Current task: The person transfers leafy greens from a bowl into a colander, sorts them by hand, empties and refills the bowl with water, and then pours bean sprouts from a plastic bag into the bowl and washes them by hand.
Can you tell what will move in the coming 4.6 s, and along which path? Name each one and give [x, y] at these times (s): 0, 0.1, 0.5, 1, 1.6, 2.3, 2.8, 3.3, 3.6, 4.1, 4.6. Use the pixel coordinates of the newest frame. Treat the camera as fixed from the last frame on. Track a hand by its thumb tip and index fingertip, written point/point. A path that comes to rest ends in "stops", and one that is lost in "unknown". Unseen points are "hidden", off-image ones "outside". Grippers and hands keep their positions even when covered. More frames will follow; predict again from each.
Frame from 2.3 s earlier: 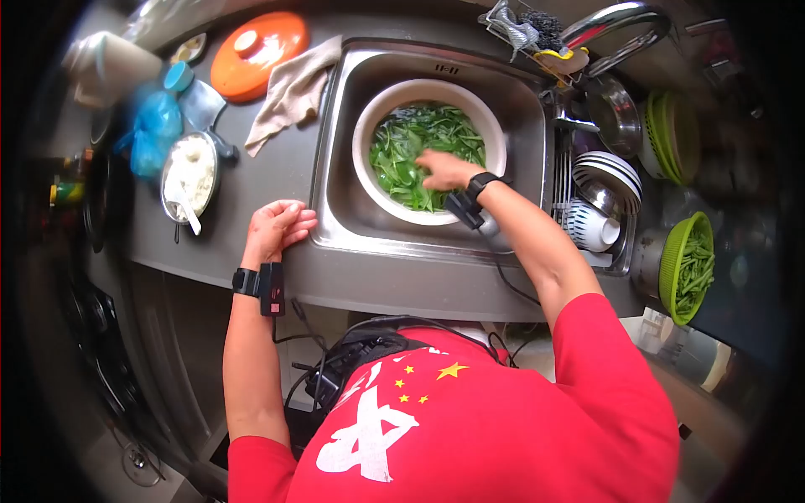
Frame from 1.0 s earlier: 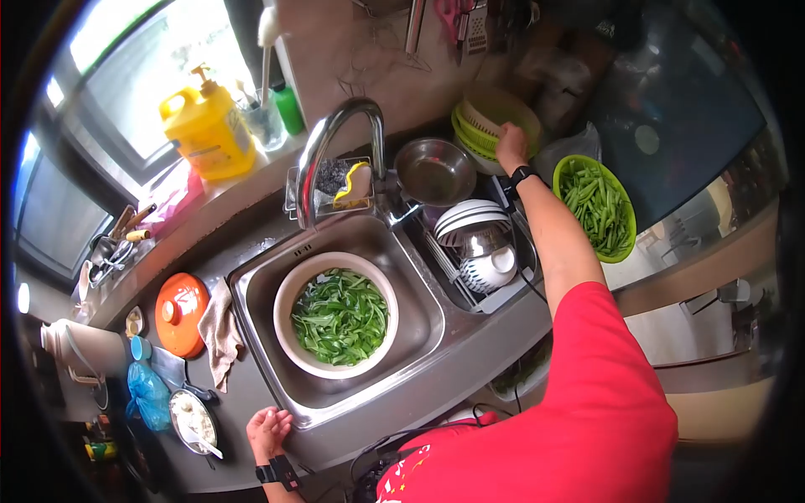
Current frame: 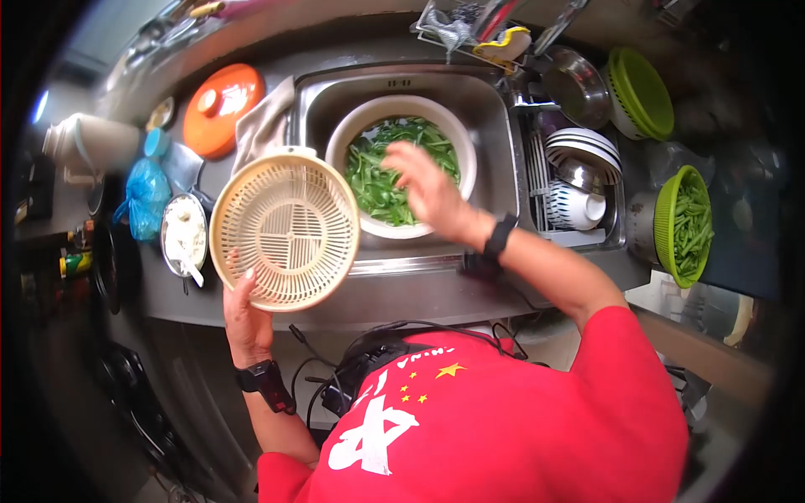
beige plastic colander: [286, 230] [268, 239] [271, 251] [293, 222] [317, 204] [348, 194] [350, 194] [347, 193] [356, 197] stops
leafy greens: [400, 170] [400, 170] [397, 165] [399, 171] [418, 150] [362, 197] [378, 193] stops
left hand: [251, 272]/[243, 246] [235, 283]/[232, 258] [244, 294]/[234, 273] [263, 259]/[251, 242] [295, 230]/[272, 215] [314, 210]/[319, 197] [310, 217]/[316, 200] [315, 217]/[315, 199] [322, 220]/[321, 201] [321, 224]/[322, 204] [338, 226]/[327, 195]
right hand: [414, 190]/[388, 166] [413, 162]/[409, 131] [371, 222]/[353, 185] [418, 195]/[400, 176] [434, 139]/[421, 124] [379, 196]/[351, 170] [434, 143]/[426, 129] [434, 205]/[414, 184] [434, 180]/[410, 170] [420, 216]/[394, 206] [371, 217]/[348, 202]

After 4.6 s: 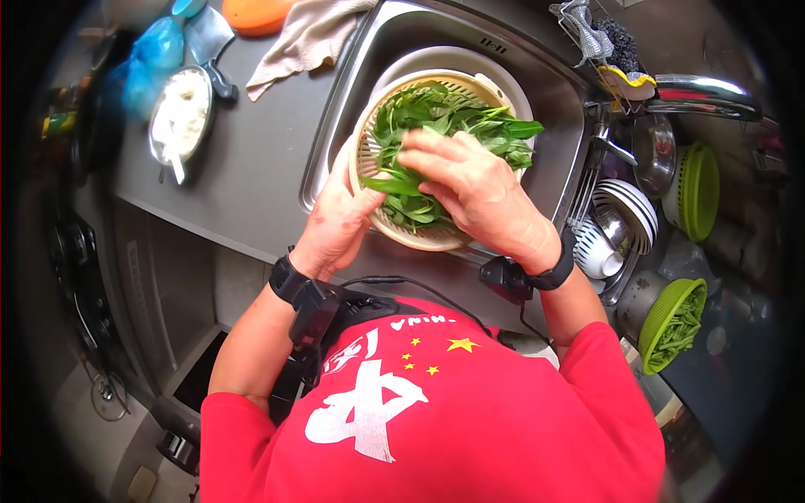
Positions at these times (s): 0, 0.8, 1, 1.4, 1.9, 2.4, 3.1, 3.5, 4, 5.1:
beige plastic colander: [433, 161] [432, 161] [430, 160] [436, 163] [443, 174] [449, 183] [421, 162] [411, 153] [414, 158] [336, 128]
leafy greens: [438, 153] [435, 163] [435, 160] [443, 164] [456, 179] [461, 188] [431, 163] [422, 153] [424, 155] [350, 119]
thin green stem: hidden [457, 136] [474, 136] [518, 147] [558, 329] hidden hidden hidden hidden hidden
left hand: [389, 186]/[378, 133] [389, 188]/[376, 135] [386, 186]/[374, 138] [383, 189]/[377, 141] [380, 188]/[382, 153] [379, 198]/[388, 157] [367, 198]/[358, 142] [358, 189]/[352, 145] [359, 185]/[356, 149] [285, 171]/[279, 146]
right hand: [429, 189]/[412, 161] [459, 143]/[449, 143] [480, 140]/[466, 135] [528, 149]/[513, 141] [575, 323]/[567, 321] [551, 351]/[557, 351] [470, 227]/[486, 179] [470, 200]/[474, 170] [445, 207]/[432, 186] [398, 143]/[407, 99]

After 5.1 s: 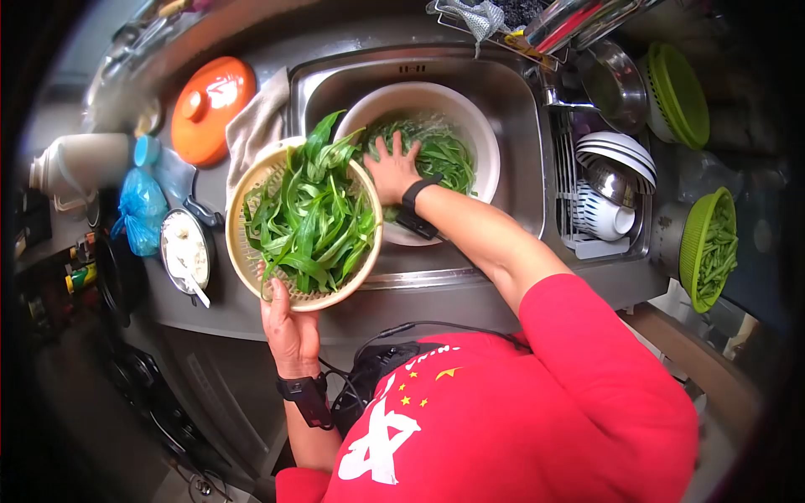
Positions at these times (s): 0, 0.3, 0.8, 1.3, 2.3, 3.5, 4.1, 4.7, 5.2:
beige plastic colander: [303, 224] [307, 221] [313, 223] [344, 213] [363, 209] [374, 216] [371, 214] [386, 223] [371, 220]
leafy greens: [311, 211] [313, 212] [317, 217] [347, 216] [366, 200] [379, 210] [367, 217] [385, 219] [374, 217]
left hand: [276, 278]/[267, 255] [278, 276]/[269, 252] [286, 273]/[276, 250] [318, 252]/[300, 225] [334, 261]/[327, 228] [342, 265]/[333, 229] [344, 261]/[331, 227] [355, 265]/[336, 226] [345, 262]/[335, 227]
right hand: [376, 198]/[366, 154] [429, 177]/[417, 156] [441, 158]/[429, 141] [449, 134]/[435, 101] [405, 254]/[375, 228] [441, 164]/[432, 123] [434, 193]/[415, 174] [395, 127]/[401, 113] [415, 214]/[409, 202]

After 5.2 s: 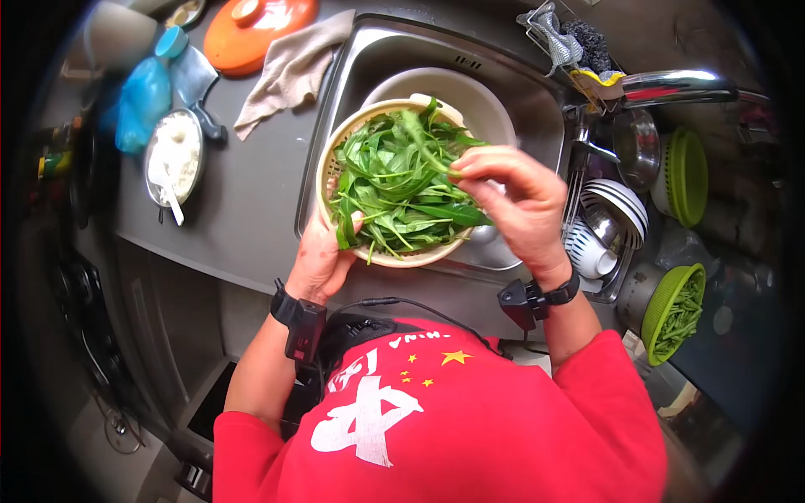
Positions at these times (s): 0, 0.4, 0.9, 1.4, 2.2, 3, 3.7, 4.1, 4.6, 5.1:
green leaf with stem: hidden hidden hidden hidden hidden hidden [454, 196] [441, 196] [472, 189] [443, 209]
left hand: [362, 215]/[355, 178] [359, 217]/[348, 177] [362, 215]/[350, 177] [362, 217]/[346, 177] [366, 221]/[345, 178] [364, 219]/[344, 177] [368, 220]/[350, 178] [375, 223]/[355, 174] stops
right hand: [464, 186]/[466, 173] [477, 187]/[475, 179] [453, 201]/[451, 186] [425, 186]/[426, 172] [423, 178]/[430, 175] [445, 204]/[439, 192] [451, 178]/[439, 174] [432, 193]/[429, 186] [472, 162]/[456, 168] [483, 146]/[454, 158]

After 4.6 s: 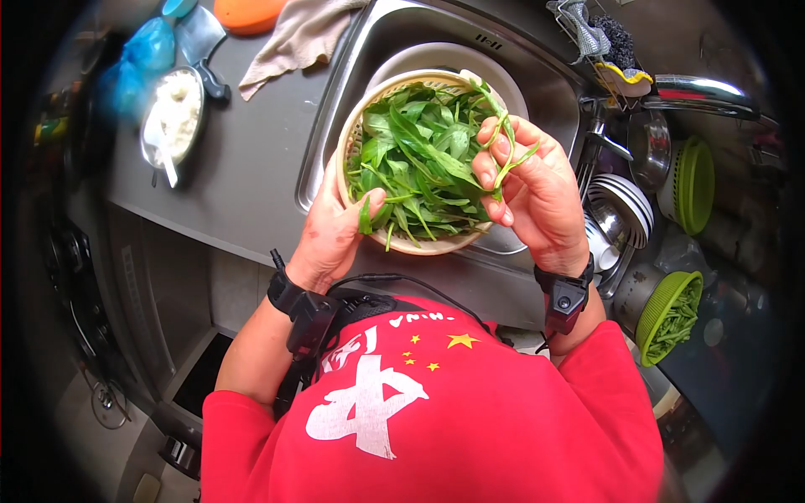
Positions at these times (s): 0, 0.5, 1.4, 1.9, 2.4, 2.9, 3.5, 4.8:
beige plastic colander: [423, 162] [425, 162] [421, 168] [438, 182] [443, 196] [418, 178] [360, 149] [343, 141]
leafy greens: [421, 161] [424, 161] [425, 168] [443, 185] [449, 200] [422, 179] [366, 150] [347, 142]
green leaf with stem: [501, 163] [467, 182] [496, 214] [554, 296] hidden hidden hidden hidden
left hand: [388, 193]/[367, 140] [388, 193]/[367, 141] [375, 194]/[367, 150] [380, 203]/[384, 161] [376, 215]/[388, 175] [366, 221]/[363, 167] [324, 206]/[306, 162] [313, 199]/[290, 160]
right hand: [504, 135]/[485, 139] [517, 120]/[484, 129] [495, 182]/[480, 162] [576, 292]/[566, 275] [539, 355]/[543, 349] [505, 235]/[523, 198] [509, 109]/[505, 103] [488, 133]/[478, 119]

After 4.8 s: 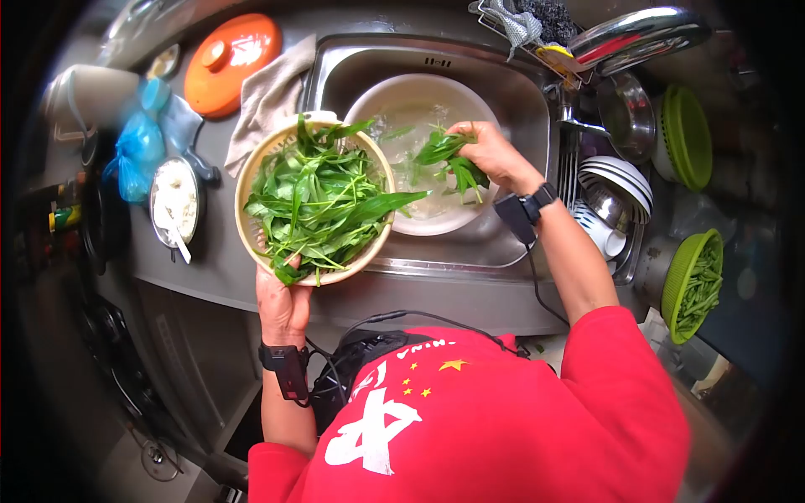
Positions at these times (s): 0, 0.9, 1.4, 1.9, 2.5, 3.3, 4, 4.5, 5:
beige plastic colander: [316, 200] [345, 198] [359, 194] [366, 201] [365, 199] [296, 186] [284, 187] [281, 188] [291, 190]
leafy greens: [320, 200] [343, 196] [361, 189] [363, 199] [365, 197] [301, 182] [289, 183] [284, 186] [296, 188]
left hand: [298, 256]/[277, 225] [324, 242]/[310, 205] [330, 237]/[318, 203] [341, 246]/[324, 206] [343, 245]/[322, 204] [276, 245]/[259, 215] [267, 246]/[252, 218] [266, 245]/[244, 219] [275, 247]/[253, 218]
right hand: [453, 154]/[441, 143] [407, 212]/[373, 191] [378, 253]/[355, 237] [400, 184]/[383, 166] [386, 201]/[383, 189] [441, 173]/[467, 132] [377, 175]/[374, 170] [408, 185]/[404, 179] [409, 209]/[409, 206]

